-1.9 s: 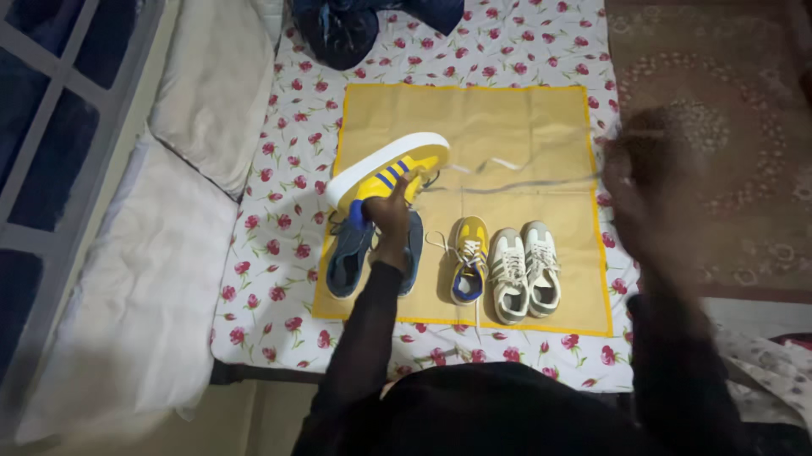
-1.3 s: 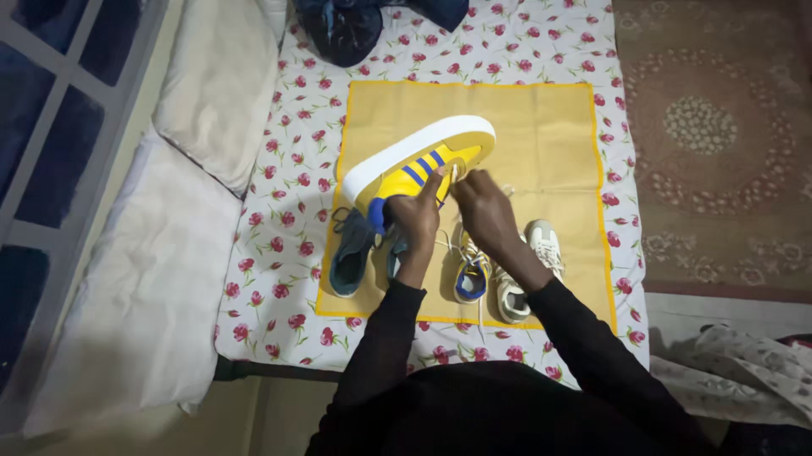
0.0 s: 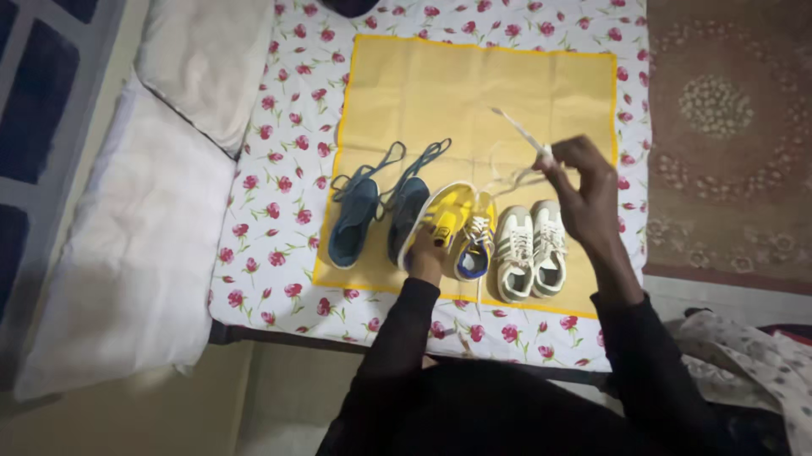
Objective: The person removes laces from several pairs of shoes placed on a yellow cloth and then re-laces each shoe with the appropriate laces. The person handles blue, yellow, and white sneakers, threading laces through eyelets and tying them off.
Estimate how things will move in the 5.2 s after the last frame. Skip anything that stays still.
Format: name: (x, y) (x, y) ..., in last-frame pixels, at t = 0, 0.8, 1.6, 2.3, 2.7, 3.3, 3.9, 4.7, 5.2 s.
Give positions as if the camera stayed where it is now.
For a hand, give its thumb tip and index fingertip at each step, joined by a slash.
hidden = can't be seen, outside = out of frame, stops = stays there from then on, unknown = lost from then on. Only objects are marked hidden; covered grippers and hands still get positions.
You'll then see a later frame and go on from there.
yellow sneaker with blue stripes: (476, 237) (476, 237) (476, 237) (476, 237) (476, 237) (476, 237) (478, 239) (528, 183) (532, 155)
white shoelace: (538, 155) (546, 218) (538, 219) (497, 176) (483, 156) (459, 176) (459, 176) (459, 176) hidden
white shoelace: (478, 232) (478, 232) (478, 232) (478, 232) (478, 232) (478, 232) (479, 234) (525, 199) (545, 175)
left hand: (447, 237)/(435, 227) (453, 231)/(448, 234) (466, 222)/(458, 227) (460, 201)/(466, 207) (447, 171)/(448, 161) (436, 179)/(436, 168) (465, 267)/(466, 264) (480, 189)/(505, 185) (488, 166)/(506, 165)
right hand: (541, 166)/(543, 170) (559, 212)/(566, 215) (546, 218)/(553, 213) (530, 158)/(525, 157) (512, 148)/(511, 142) (498, 194)/(504, 177) (489, 256)/(489, 248) (516, 240)/(527, 242) (527, 198)/(538, 191)

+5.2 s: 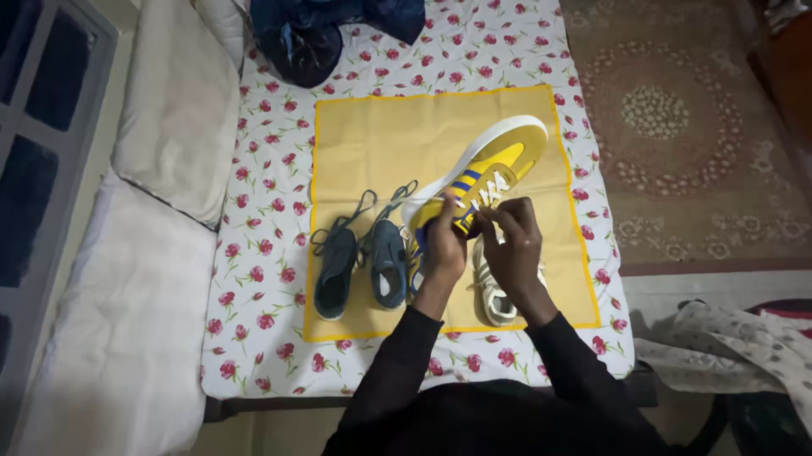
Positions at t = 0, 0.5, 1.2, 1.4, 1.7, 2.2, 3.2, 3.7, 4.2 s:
yellow sneaker with blue stripes: (480, 179) (454, 193) (454, 193) (441, 195) (437, 197) (461, 192) (436, 183) (446, 178) (441, 169)
white shoelace: (490, 194) (491, 206) (475, 203) (467, 203) (452, 203) (463, 203) (439, 196) (454, 192) (446, 184)
left hand: (443, 194)/(460, 191) (452, 205)/(450, 228) (442, 199)/(447, 227) (435, 199)/(431, 231) (412, 198)/(427, 198) (414, 187)/(434, 200) (399, 184)/(416, 189) (415, 178)/(433, 192) (397, 165)/(418, 175)
right hand: (479, 216)/(487, 209) (519, 202)/(522, 180) (477, 229)/(474, 224) (548, 208)/(563, 203) (513, 226)/(512, 210) (459, 251)/(459, 240) (467, 305)/(459, 301) (443, 235)/(442, 227) (477, 227)/(463, 213)

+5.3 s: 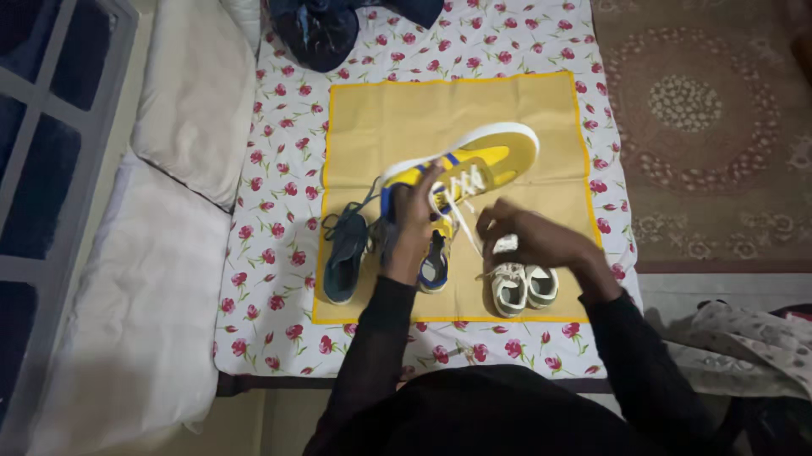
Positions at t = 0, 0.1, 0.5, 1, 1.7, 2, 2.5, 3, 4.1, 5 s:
yellow sneaker with blue stripes: (461, 170) (464, 166) (469, 169) (460, 163) (432, 150) (460, 158) (438, 165) (431, 158) (454, 180) (447, 173)
white shoelace: (461, 190) (467, 184) (473, 180) (464, 176) (443, 155) (470, 166) (465, 184) (465, 163) (469, 186) (470, 196)
left hand: (441, 164)/(441, 173) (447, 166)/(449, 172) (454, 166)/(454, 185) (445, 163)/(447, 167) (414, 149)/(419, 148) (450, 165)/(450, 160) (446, 180)/(443, 194) (442, 158)/(442, 165) (444, 181)/(444, 197) (454, 180)/(446, 201)
right hand: (485, 259)/(481, 238) (482, 229)/(482, 215) (461, 212)/(461, 209) (460, 199)/(472, 194) (480, 266)/(480, 261) (462, 187)/(470, 183) (494, 195)/(499, 195) (501, 194)/(508, 184) (492, 194)/(489, 191) (506, 215)/(505, 214)

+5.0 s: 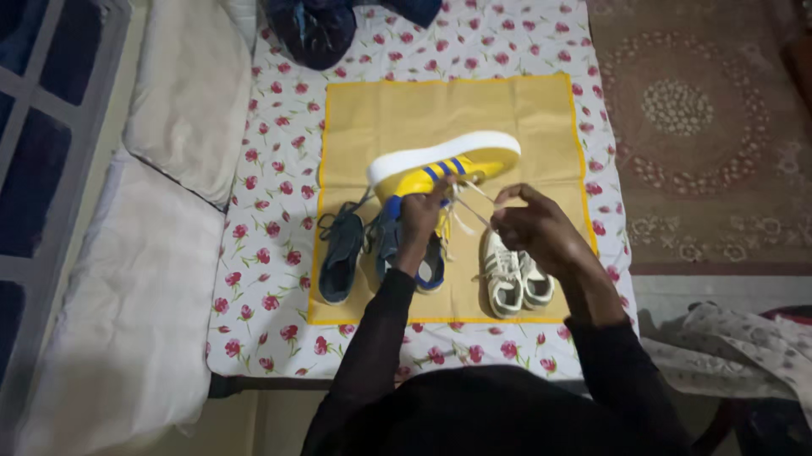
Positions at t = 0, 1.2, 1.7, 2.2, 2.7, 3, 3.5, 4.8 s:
yellow sneaker with blue stripes: (444, 171) (455, 167) (446, 177) (446, 170) (446, 170) (447, 169) (464, 168) (461, 156)
white shoelace: (467, 195) (476, 176) (480, 184) (467, 182) (466, 192) (464, 183) (471, 184) (467, 174)
left hand: (451, 179)/(442, 200) (450, 174)/(452, 177) (448, 182)/(449, 185) (448, 171)/(448, 172) (450, 181)/(450, 189) (441, 173)/(440, 195) (456, 179)/(457, 180) (445, 165)/(444, 176)
right hand: (504, 215)/(502, 214) (478, 191)/(481, 188) (558, 160)/(563, 146) (473, 201)/(469, 189) (472, 203)/(476, 213) (483, 229)/(482, 222) (472, 191)/(476, 187) (462, 188)/(477, 179)

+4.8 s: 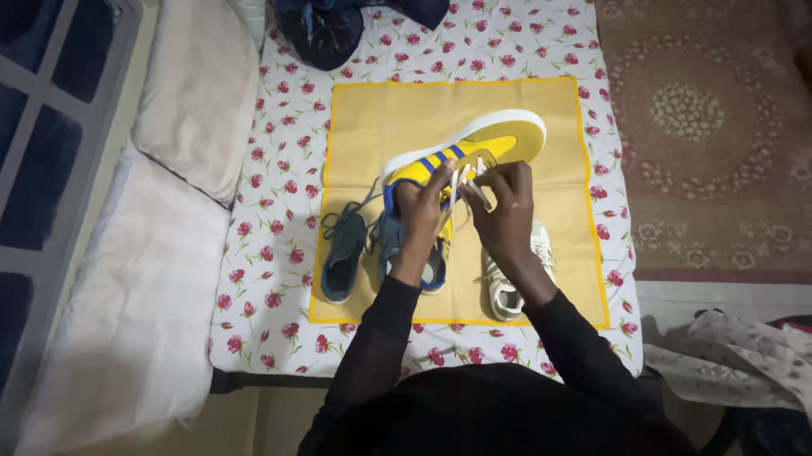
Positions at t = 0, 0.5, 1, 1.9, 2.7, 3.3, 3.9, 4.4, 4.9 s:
yellow sneaker with blue stripes: (464, 158) (463, 167) (466, 165) (446, 152) (449, 174) (425, 175) (422, 176) (441, 181) (432, 183)
white shoelace: (471, 176) (469, 197) (465, 185) (452, 163) (466, 181) (459, 185) (461, 196) (468, 190) (506, 200)
left hand: (448, 167)/(447, 177) (445, 168)/(444, 173) (452, 170)/(451, 175) (425, 157)/(429, 158) (456, 185)/(449, 179) (442, 181)/(437, 181) (439, 177)/(431, 174) (451, 182)/(445, 177) (442, 184)/(435, 182)
right hand: (465, 190)/(480, 181) (497, 271)/(492, 256) (468, 199)/(472, 192) (455, 252)/(456, 238) (467, 188)/(476, 189) (482, 206)/(490, 197) (508, 216)/(507, 213) (480, 213)/(483, 198) (539, 174)/(549, 167)

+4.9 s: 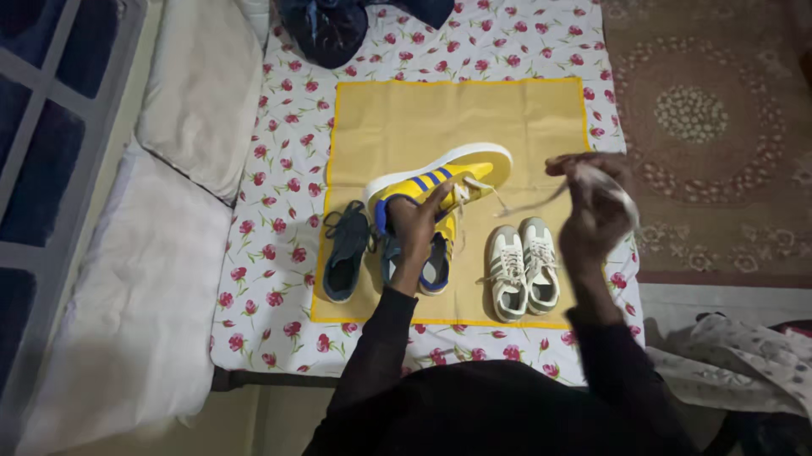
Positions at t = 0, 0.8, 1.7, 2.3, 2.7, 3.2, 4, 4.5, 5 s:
yellow sneaker with blue stripes: (438, 184) (450, 187) (450, 167) (420, 179) (430, 184) (438, 186) (440, 184) (410, 189) (423, 197)
white shoelace: (514, 203) (467, 196) (463, 175) (482, 196) (453, 188) (450, 191) (470, 188) (484, 201) (452, 205)
left hand: (449, 185)/(441, 182) (458, 190)/(450, 182) (445, 172)/(438, 167) (418, 170)/(410, 180) (436, 184)/(428, 182) (438, 185)/(433, 184) (452, 185)/(442, 183) (426, 187)/(412, 185) (447, 197)/(431, 194)
right hand: (548, 176)/(557, 170) (485, 218)/(476, 203) (465, 204)/(473, 196) (587, 231)/(578, 238) (472, 199)/(484, 180) (452, 221)/(458, 219) (476, 190)/(481, 184) (533, 211)/(532, 216) (467, 200)/(459, 186)

